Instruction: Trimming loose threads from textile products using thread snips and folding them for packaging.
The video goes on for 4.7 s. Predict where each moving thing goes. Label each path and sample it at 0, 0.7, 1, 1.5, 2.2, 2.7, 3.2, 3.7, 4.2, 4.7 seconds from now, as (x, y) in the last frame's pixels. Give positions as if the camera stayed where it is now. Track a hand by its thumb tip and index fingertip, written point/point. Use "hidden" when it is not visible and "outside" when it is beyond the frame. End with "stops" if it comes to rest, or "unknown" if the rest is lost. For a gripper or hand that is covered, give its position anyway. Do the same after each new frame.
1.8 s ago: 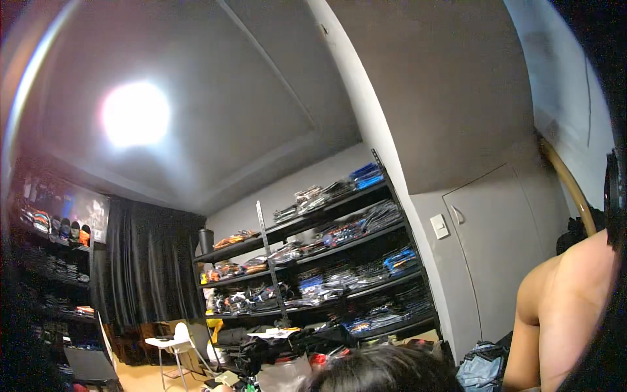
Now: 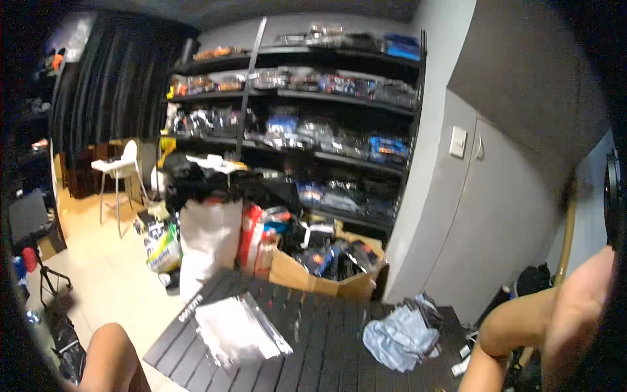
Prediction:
light blue patterned fabric sleeve with black trim: (400, 338) (400, 338) (392, 343) (405, 321) (303, 386) outside outside outside (319, 387) (319, 387)

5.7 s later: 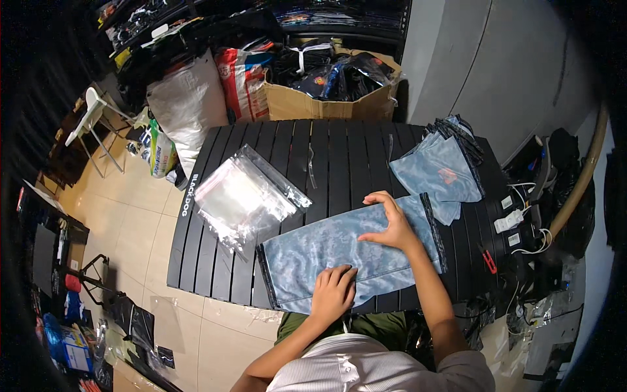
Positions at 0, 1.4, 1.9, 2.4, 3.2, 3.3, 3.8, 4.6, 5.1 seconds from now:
right hand: (360, 236)/(368, 200) (367, 224)/(383, 186) (366, 219)/(385, 191) (365, 219)/(395, 175) (377, 221)/(386, 202) (379, 220)/(381, 194) (371, 220)/(392, 177) (360, 228)/(371, 194) unknown

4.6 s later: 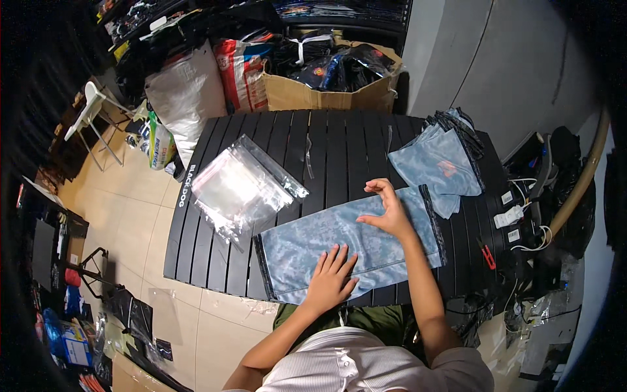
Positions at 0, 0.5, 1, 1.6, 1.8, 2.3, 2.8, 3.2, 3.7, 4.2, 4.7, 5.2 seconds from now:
left hand: (356, 279)/(355, 255) (356, 283)/(356, 257) (354, 286)/(354, 260) (352, 236)/(327, 199) (364, 244)/(351, 210) (398, 259)/(385, 219) (403, 261)/(389, 220) unknown

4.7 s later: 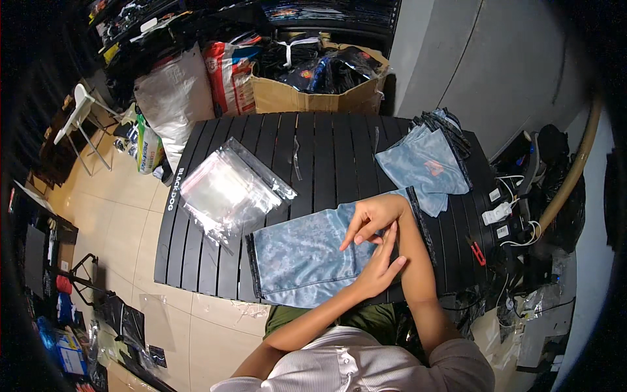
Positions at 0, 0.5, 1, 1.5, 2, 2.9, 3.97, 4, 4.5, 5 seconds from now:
light blue patterned fabric sleeve with black trim: (340, 248) (340, 248) (339, 250) (341, 254) (353, 250) (351, 252) stops
left hand: (404, 259)/(393, 224) (403, 259)/(393, 225) (246, 276)/(233, 263) (264, 270)/(261, 272) (263, 247)/(264, 241) (265, 250)/(261, 238) stops
right hand: (357, 244)/(344, 249) (356, 242)/(341, 245) (423, 240)/(431, 242) (455, 231)/(453, 232) (446, 220)/(448, 206) (397, 215)/(420, 188) (379, 227)/(412, 179) (379, 227)/(411, 180) (377, 229)/(391, 193) (378, 225)/(391, 219)

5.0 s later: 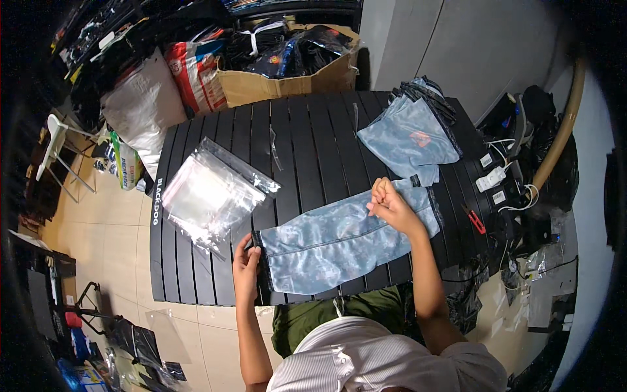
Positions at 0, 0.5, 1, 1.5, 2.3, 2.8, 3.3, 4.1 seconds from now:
right hand: (369, 207)/(382, 198) (374, 211)/(384, 210) (371, 210)/(383, 212) (370, 207)/(381, 206) (367, 213)/(377, 212) (367, 213)/(377, 212) (368, 211)/(377, 211) (361, 216)/(368, 214)

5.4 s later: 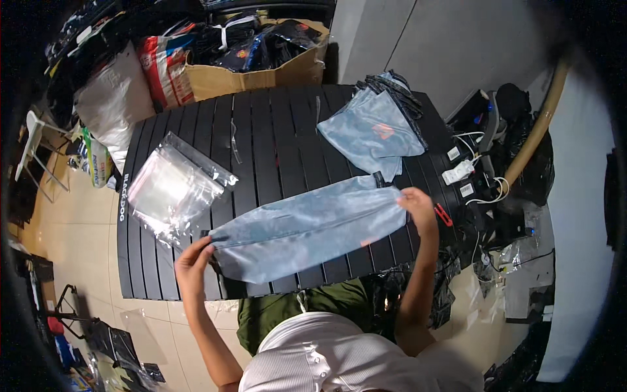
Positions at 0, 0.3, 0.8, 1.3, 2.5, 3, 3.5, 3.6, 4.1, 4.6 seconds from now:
light blue patterned fabric sleeve with black trim: (312, 231) (302, 226) (289, 232) (283, 234) (296, 229) (292, 225) (294, 217) (294, 217) (296, 215) (299, 219)
red thread snips: (443, 215) (418, 221) (365, 234) (300, 246) hidden (348, 237) (289, 244) (287, 243) (296, 238) (322, 246)
left hand: (209, 248)/(208, 237) (218, 259)/(211, 235) (222, 264)/(220, 251) (250, 269)/(237, 240) (223, 260)/(227, 249) (246, 250)/(243, 239) (257, 245)/(243, 218) (260, 245)/(245, 217) (265, 242)/(251, 216) (271, 245)/(263, 226)
right hand: (398, 199)/(403, 192) (430, 207)/(438, 201) (432, 206)/(436, 203) (316, 244)/(303, 240) (406, 233)/(395, 243) (347, 243)/(346, 242) (286, 255)/(297, 248) (284, 255)/(296, 248) (290, 248)/(304, 246) (312, 255)/(320, 234)

